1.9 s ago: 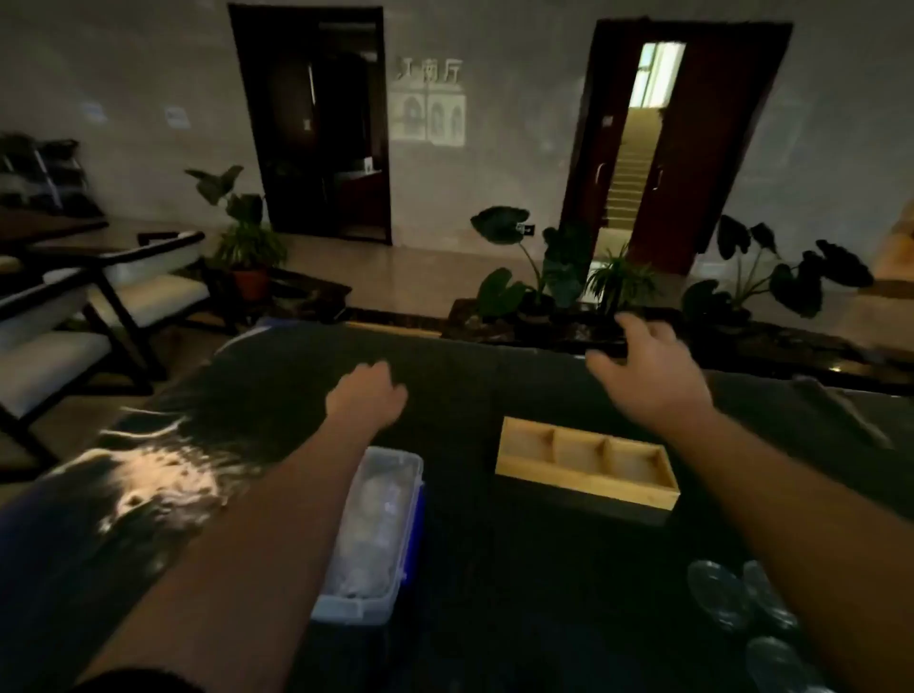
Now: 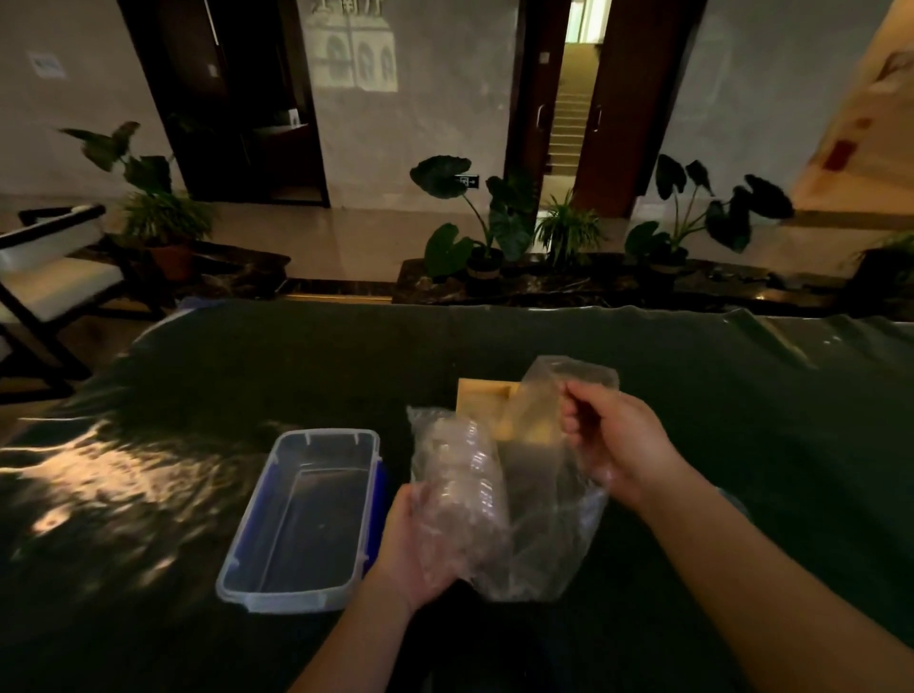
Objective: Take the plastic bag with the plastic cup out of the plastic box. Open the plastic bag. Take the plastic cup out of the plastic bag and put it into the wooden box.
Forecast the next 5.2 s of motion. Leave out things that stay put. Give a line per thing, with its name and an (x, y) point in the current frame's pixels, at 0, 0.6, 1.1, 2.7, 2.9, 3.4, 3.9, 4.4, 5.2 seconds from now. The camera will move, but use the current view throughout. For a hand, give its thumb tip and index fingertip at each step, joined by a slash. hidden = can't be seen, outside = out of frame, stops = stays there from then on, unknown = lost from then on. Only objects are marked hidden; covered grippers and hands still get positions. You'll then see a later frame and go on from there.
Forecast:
clear plastic bag: (514, 483) (541, 500) (542, 510) (622, 533) (633, 562) (583, 612) (538, 603) (552, 584) (540, 597)
small clear plastic cup: (460, 493) (548, 521) (515, 536) hidden (527, 517) (602, 586) (678, 498) (570, 561) (559, 545)
small clear plastic cup: (458, 466) (550, 545) (518, 556) hidden (528, 511) (602, 570) (690, 482) (575, 558) (557, 556)
small clear plastic cup: (456, 439) (552, 569) (521, 576) hidden (530, 503) (604, 553) (700, 466) (580, 555) (555, 566)
left hand: (429, 485)/(457, 484) (544, 444)/(530, 444) (531, 481)/(533, 470) (484, 494)/(480, 493) (492, 505)/(482, 527) (486, 519)/(478, 537) (440, 554)/(420, 566) (538, 578)/(517, 532) (547, 600)/(530, 539)
right hand: (565, 385)/(550, 392) (524, 423)/(512, 422) (564, 449)/(549, 420) (525, 526)/(528, 512) (531, 550)/(526, 481) (604, 603)/(604, 529) (673, 517)/(710, 449) (560, 586)/(582, 524) (558, 626)/(545, 566)

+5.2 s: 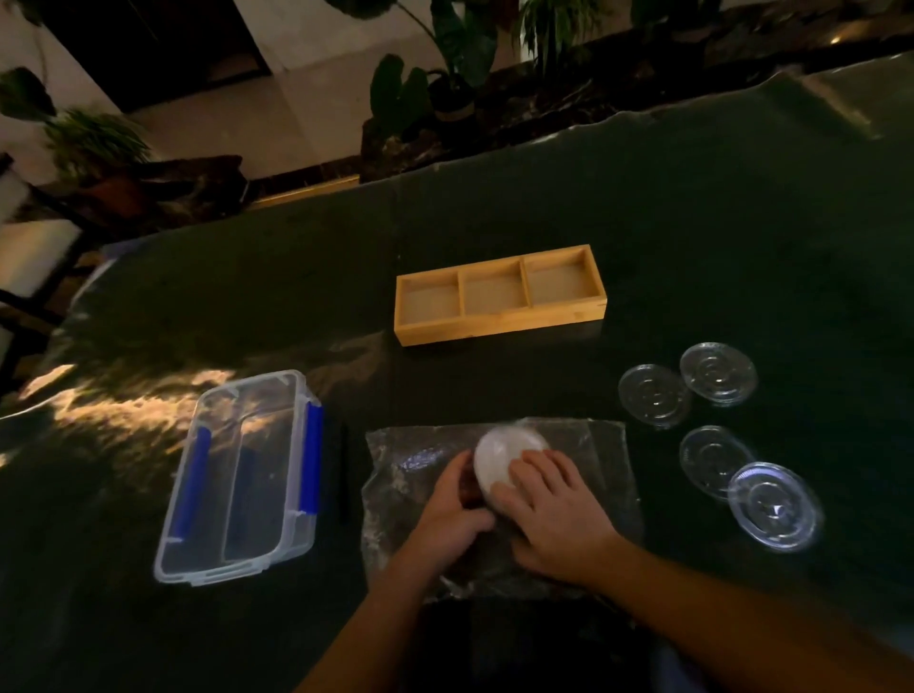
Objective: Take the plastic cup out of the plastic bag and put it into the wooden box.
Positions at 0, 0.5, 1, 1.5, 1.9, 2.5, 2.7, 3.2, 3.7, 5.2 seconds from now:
small clear plastic cup: (510, 459) (506, 468) (506, 460) (505, 368) (415, 280) (428, 301) stops
small clear plastic cup: (508, 470) (505, 480) (507, 484) (511, 472) (515, 470) (519, 478) (513, 471) (509, 467) (531, 411) (490, 292)
left hand: (496, 520)/(479, 455) (530, 502)/(486, 446) (541, 507)/(484, 440) (540, 506)/(484, 436) (537, 501)/(491, 437) (540, 507)/(489, 442) (523, 513)/(487, 442) (536, 500)/(469, 434) (541, 501)/(490, 440) (545, 519)/(489, 441)
right hand: (510, 545)/(497, 482) (498, 512)/(514, 478) (501, 506)/(514, 470) (487, 410)/(511, 379) (399, 314)/(415, 272) (458, 429)/(464, 409) (490, 527)/(505, 468) (496, 512)/(514, 450) (509, 461)/(532, 409) (490, 506)/(508, 446)

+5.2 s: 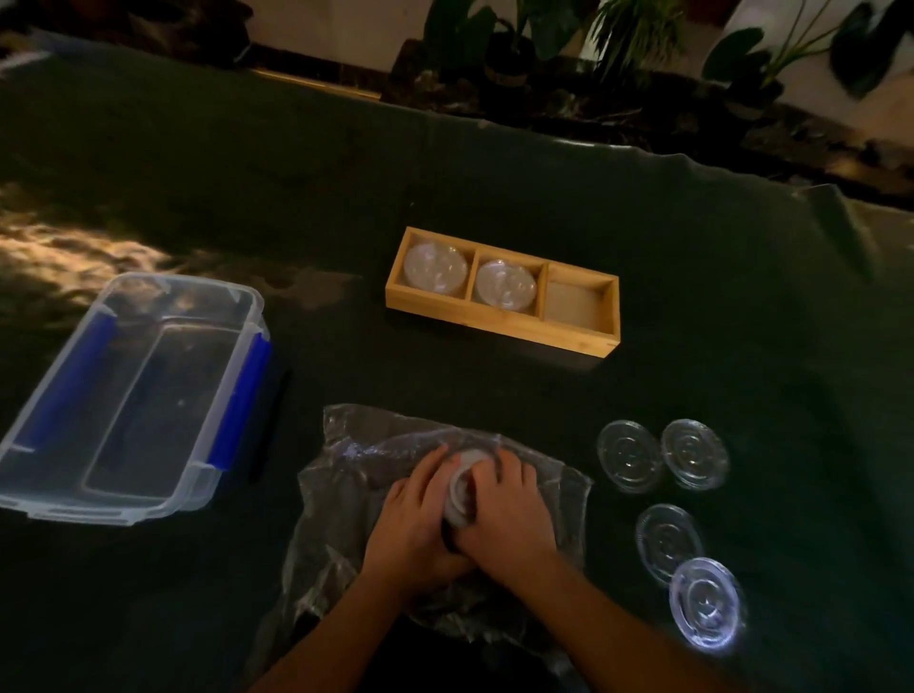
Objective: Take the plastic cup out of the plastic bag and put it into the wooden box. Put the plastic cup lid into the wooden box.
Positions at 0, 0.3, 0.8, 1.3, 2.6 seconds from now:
small clear plastic cup: (473, 487) (510, 486) (591, 274) (581, 302) (581, 302)
clear round cup lid: (630, 456) (630, 456) (630, 456) (630, 456) (582, 522)
left hand: (492, 553)/(459, 449) (498, 544)/(454, 448) (489, 543)/(473, 496) (479, 543)/(470, 498) (582, 480)/(619, 510)
right hand: (435, 517)/(472, 457) (479, 531)/(511, 468) (556, 296)/(606, 269) (600, 409)/(620, 399) (578, 578)/(564, 558)

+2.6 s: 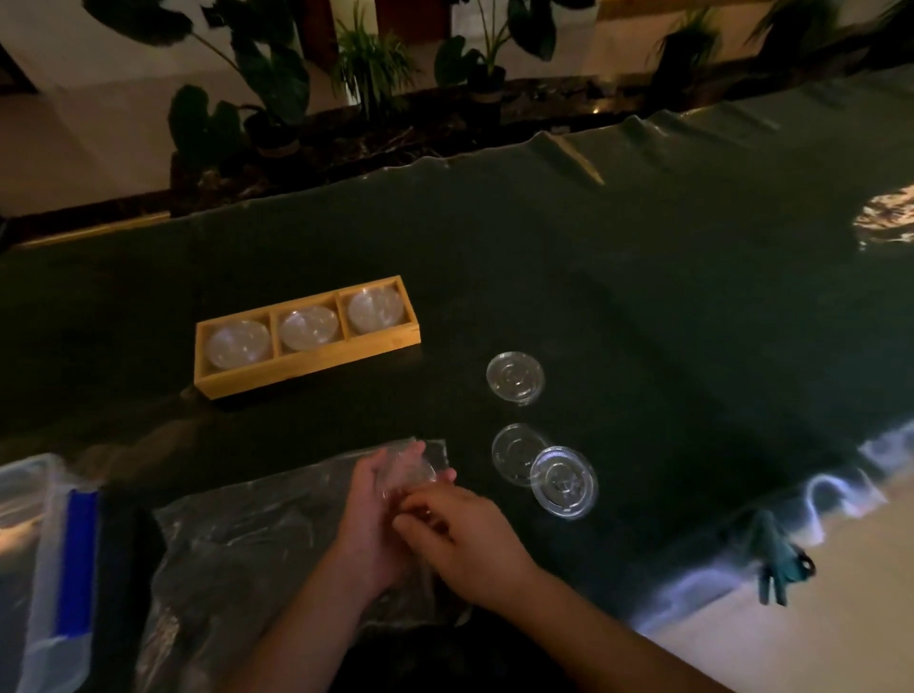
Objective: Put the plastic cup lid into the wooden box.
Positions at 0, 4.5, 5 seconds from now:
clear plastic bag: (293, 564) (326, 521) (304, 508)
left hand: (395, 447)/(437, 453) (164, 603)/(108, 621) (199, 590)/(177, 582)
right hand: (397, 522)/(390, 514) (279, 353)/(296, 317) (239, 470)/(218, 426)

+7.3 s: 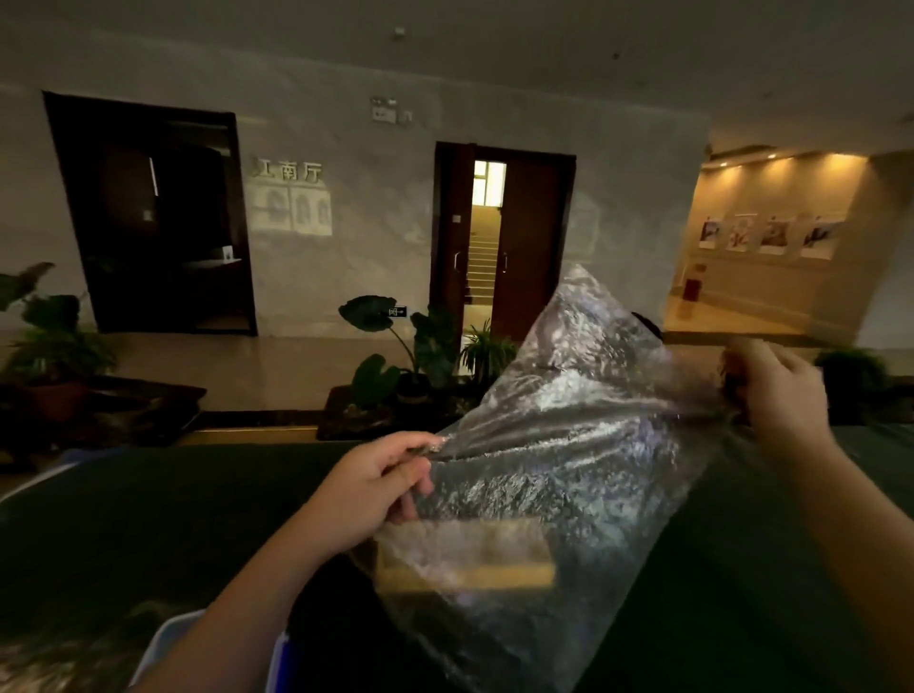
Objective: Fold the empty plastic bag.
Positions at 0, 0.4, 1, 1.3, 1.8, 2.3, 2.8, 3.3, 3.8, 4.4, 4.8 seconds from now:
clear plastic bag: (543, 479) (557, 485) (519, 440) (524, 445) (528, 418) (556, 408) (515, 389) (530, 403) (533, 420) (518, 402) (528, 385)
left hand: (423, 459)/(445, 438) (427, 451)/(442, 464) (439, 394)/(458, 401) (425, 401)/(439, 400) (405, 382)/(427, 366) (422, 353)/(422, 324) (426, 393)/(430, 368) (417, 383)/(416, 361) (471, 411)/(483, 398) (455, 383)/(461, 386) (441, 376)/(455, 355)
right hand: (736, 337)/(720, 343) (646, 317)/(640, 344) (682, 302)/(710, 277) (607, 419)/(596, 427) (623, 394)/(603, 373) (665, 351)/(622, 357) (626, 369)/(601, 350) (628, 378)/(613, 360) (605, 357)/(576, 331) (562, 401)/(555, 387) (580, 401)/(568, 376)

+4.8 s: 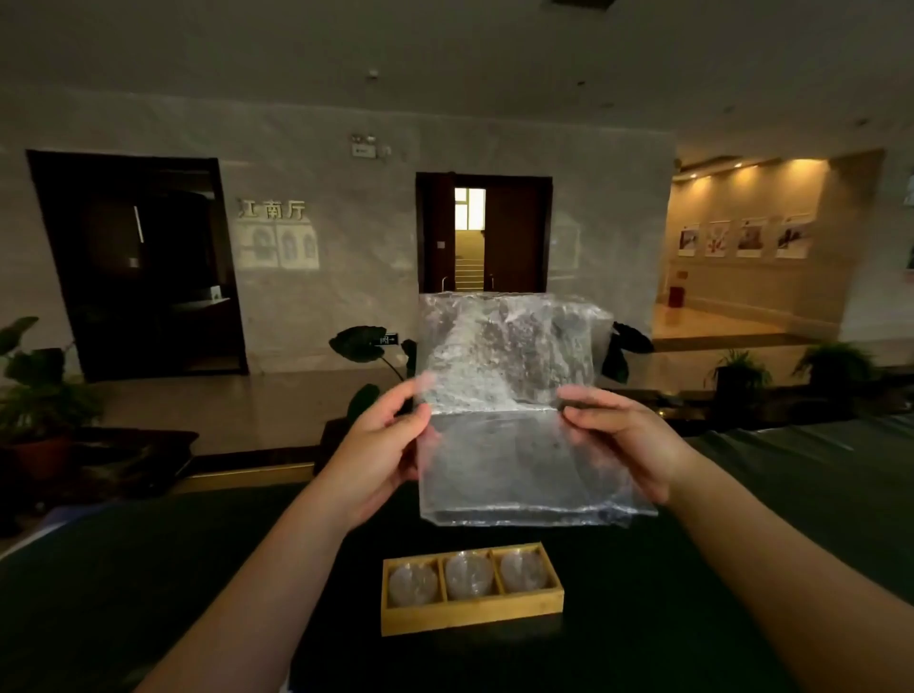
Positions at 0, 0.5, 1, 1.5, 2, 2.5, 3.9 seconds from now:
clear plastic bag: (517, 410) (527, 447) (519, 432) (516, 438) (519, 423) (535, 439) (430, 592)
left hand: (430, 408)/(442, 385) (442, 415)/(443, 407) (487, 464)/(468, 406) (476, 423)/(482, 406) (473, 432)/(484, 408) (459, 418)/(473, 417) (413, 634)/(399, 611)
right hand: (569, 421)/(555, 398) (605, 373)/(558, 381) (576, 416)/(574, 357) (542, 449)/(513, 416) (551, 433)/(530, 412) (574, 420)/(541, 402) (476, 538)/(447, 547)

